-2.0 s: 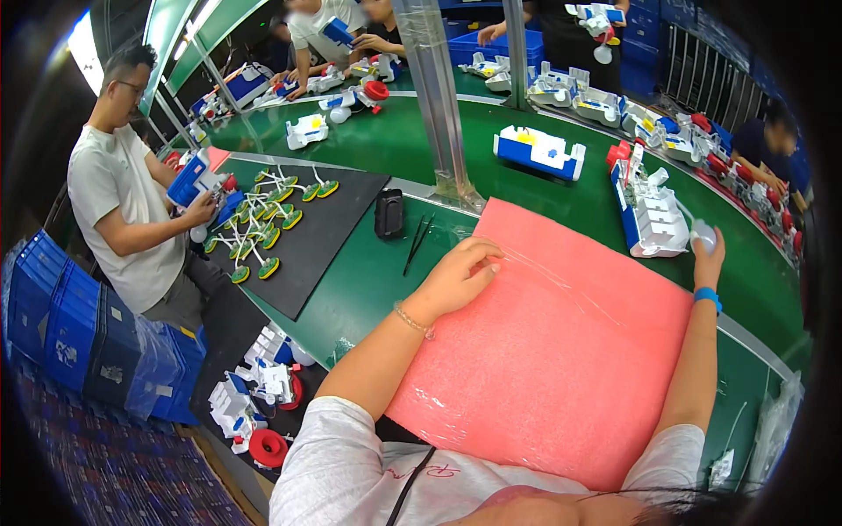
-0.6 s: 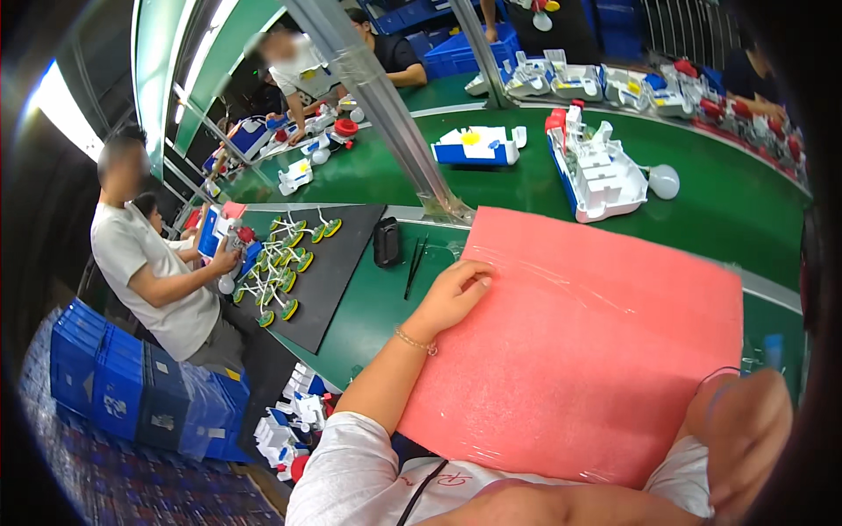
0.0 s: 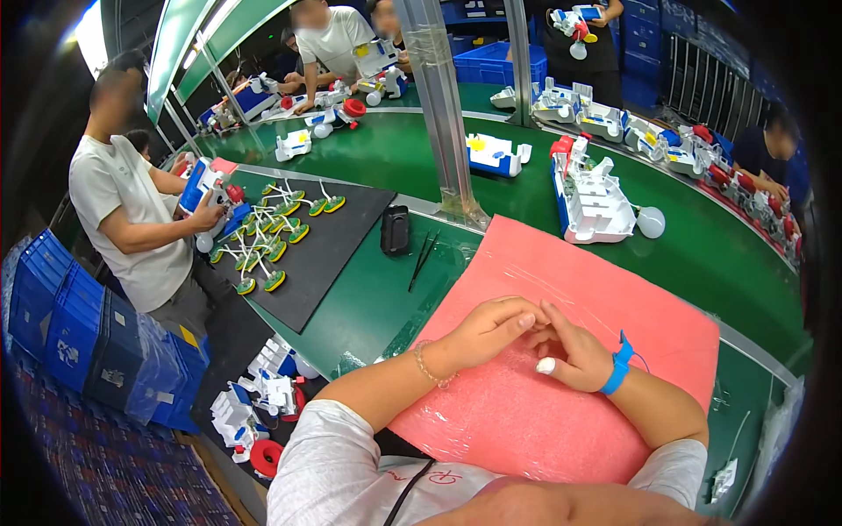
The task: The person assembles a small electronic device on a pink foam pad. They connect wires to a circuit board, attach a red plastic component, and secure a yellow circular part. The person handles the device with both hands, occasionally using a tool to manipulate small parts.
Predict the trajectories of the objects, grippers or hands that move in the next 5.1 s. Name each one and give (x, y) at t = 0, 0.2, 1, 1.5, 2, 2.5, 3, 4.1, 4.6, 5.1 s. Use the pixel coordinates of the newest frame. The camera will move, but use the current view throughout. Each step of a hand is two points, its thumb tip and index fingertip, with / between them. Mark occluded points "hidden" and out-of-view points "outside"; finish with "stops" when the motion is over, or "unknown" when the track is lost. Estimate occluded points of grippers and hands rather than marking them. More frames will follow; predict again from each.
left hand: (529, 318)/(540, 324) (528, 321)/(530, 332) (522, 320)/(525, 329) (521, 320)/(527, 329) (526, 320)/(530, 330) (528, 318)/(528, 324) (529, 323)/(529, 326) (546, 333)/(549, 320) stops
right hand: (535, 373)/(538, 300) (530, 381)/(530, 307) (527, 387)/(526, 311) (529, 390)/(528, 312) (532, 393)/(532, 314) (534, 379)/(540, 315) (536, 386)/(542, 317) (561, 410)/(556, 317) (543, 400)/(549, 327) (545, 384)/(549, 324)

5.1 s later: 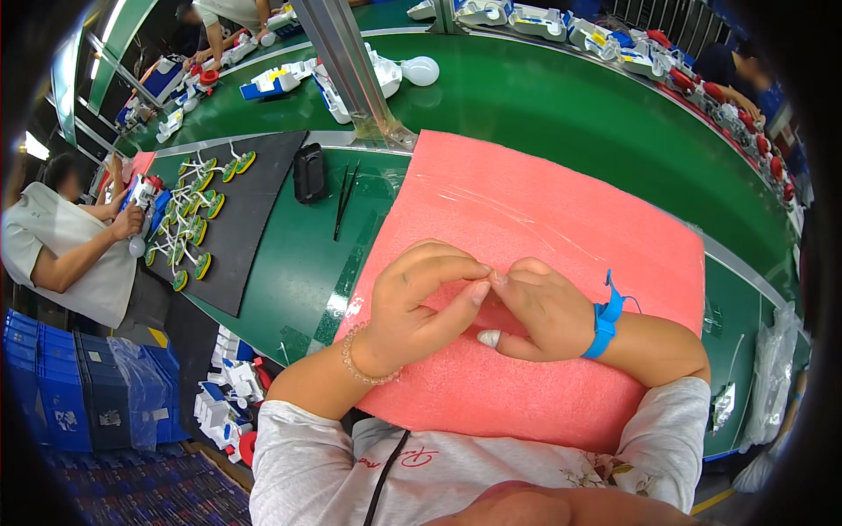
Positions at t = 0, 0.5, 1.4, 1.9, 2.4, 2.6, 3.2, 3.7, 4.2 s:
left hand: (479, 285)/(483, 269) (478, 270)/(481, 256) (471, 264)/(467, 261) (408, 383)/(405, 375) (250, 459)/(237, 457) (230, 450)/(231, 454) (242, 438)/(252, 433) (235, 440)/(249, 423) (240, 442)/(245, 430)
right hand: (492, 335)/(479, 266) (497, 307)/(481, 252) (495, 316)/(478, 254) (502, 328)/(517, 312) (512, 328)/(524, 312) (505, 297)/(516, 290) (265, 362)/(253, 356) (272, 346)/(267, 341) (249, 354)/(246, 348)

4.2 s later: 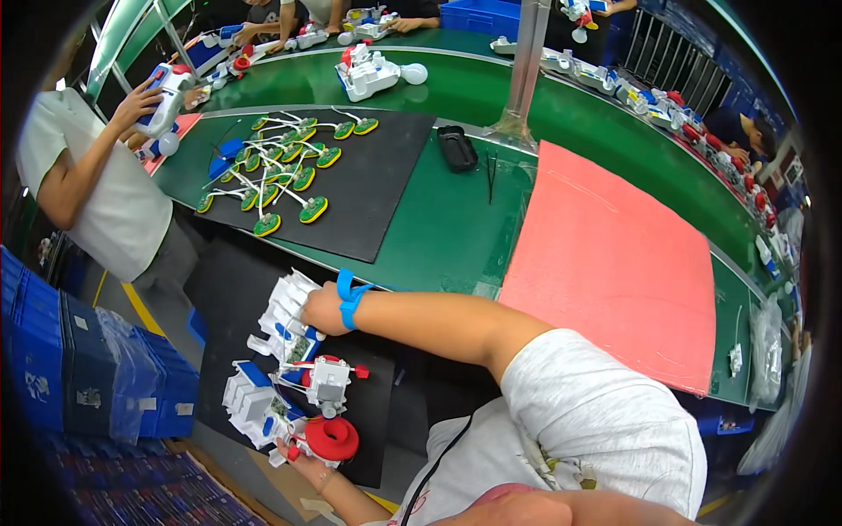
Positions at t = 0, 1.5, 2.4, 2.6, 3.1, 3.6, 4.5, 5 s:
white and blue toy assembly with red wheel and motor: (270, 416) (616, 219) (612, 214) (612, 214) (612, 214) (612, 214) (612, 214) (614, 220)
white and blue toy assembly with red wheel and bulb: (305, 345) (697, 263) (711, 254) stops
bunch of yellow and green wired circuit boards: (286, 181) (286, 181) (286, 181) (286, 181) (314, 168) (398, 182) (495, 196) (466, 199)
left hand: (276, 438)/(280, 425) (580, 198)/(576, 211) (378, 165)/(362, 148) (295, 179)/(249, 167) (310, 182)/(288, 166) (382, 171)/(381, 164) (491, 187)/(500, 161) (560, 272)/(569, 220)
right hand: (324, 326)/(320, 319) (719, 293)/(722, 287) (729, 309)/(734, 293) (707, 299)/(706, 276) (641, 239)/(642, 229) (643, 246)/(649, 236) (649, 280)/(650, 269) (616, 266)/(614, 256)

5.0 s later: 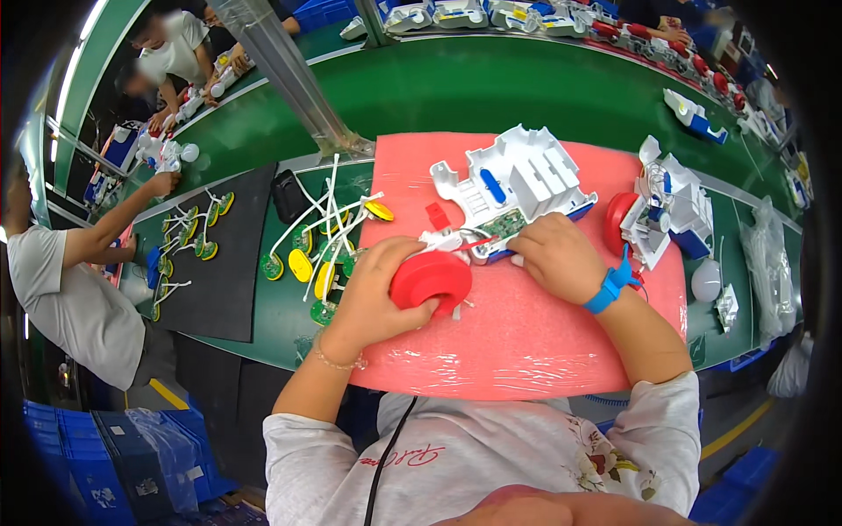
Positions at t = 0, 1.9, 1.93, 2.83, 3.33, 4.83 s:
white and blue toy assembly with red wheel and motor: (493, 213) (469, 213) (470, 213) (475, 208) (463, 198) (446, 209)
left hand: (430, 306)/(421, 244) (414, 225)/(415, 190) (416, 227)/(415, 191) (454, 243)/(400, 183) (444, 233)/(402, 182) (416, 217)/(394, 177)
right hand: (522, 261)/(516, 248) (502, 223)/(480, 191) (502, 224)/(482, 193) (502, 231)/(490, 229) (488, 231)/(484, 226) (486, 227)/(473, 221)

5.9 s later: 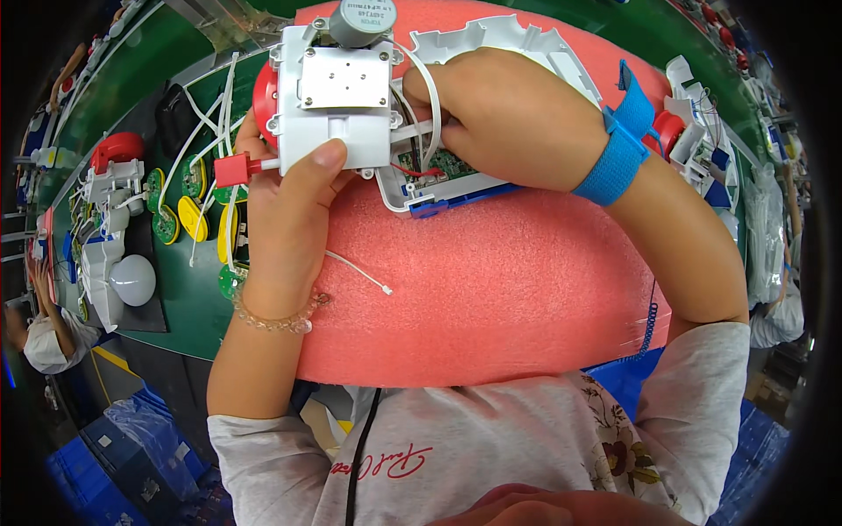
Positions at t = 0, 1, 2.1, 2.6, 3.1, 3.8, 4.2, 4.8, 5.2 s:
white and blue toy assembly with red wheel and motor: (388, 118) (388, 119) (385, 108) (412, 112) (404, 114) (394, 108) stops
left hand: (329, 142)/(281, 94) (324, 140)/(274, 96) (333, 144)/(277, 90) (337, 150)/(282, 91) (335, 151)/(279, 92) (345, 148)/(284, 88) (351, 150)/(285, 87) (347, 148)/(283, 87) (365, 150)/(285, 88)
right hand: (450, 124)/(424, 114) (454, 131)/(433, 120) (443, 128)/(432, 116) (518, 159)/(488, 151) (510, 146)/(496, 139) (450, 130)/(456, 131) (455, 129)/(460, 129) (456, 127)/(440, 112) (464, 119)/(445, 103)

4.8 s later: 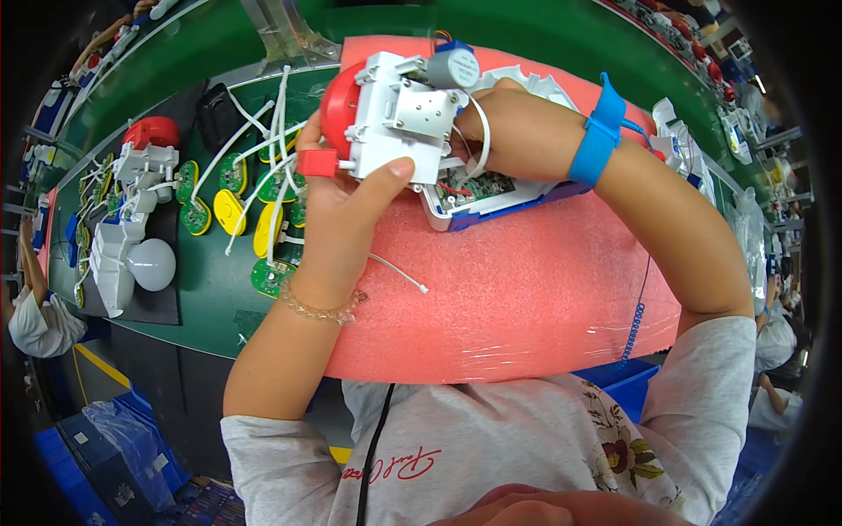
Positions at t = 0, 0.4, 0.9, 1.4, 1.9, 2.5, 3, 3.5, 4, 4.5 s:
white and blue toy assembly with red wheel and motor: (437, 135) (440, 137) (456, 140) (464, 142) (471, 130) (470, 141) (462, 139) (448, 143) (444, 142) (487, 150)
yellow oval circuit board with white cable: (267, 230) (267, 230) (267, 230) (303, 248) (402, 273) (486, 272) (523, 156) (543, 70) (544, 70) (518, 75)
left hand: (407, 161)/(345, 104) (420, 164)/(346, 104) (411, 155)/(350, 102) (420, 165)/(348, 99) (412, 138)/(361, 99) (387, 159)/(353, 106) (390, 158)/(357, 105) (396, 164)/(361, 106) (394, 166)/(355, 106) (410, 119)/(393, 79)
right hand: (479, 158)/(466, 145) (487, 152)/(471, 137) (432, 297)/(428, 269) (504, 306)/(489, 297) (530, 248)/(488, 225) (521, 328)/(511, 311) (560, 113)/(553, 103) (515, 160)/(503, 161) (512, 160)/(497, 154) (559, 121)/(542, 125)

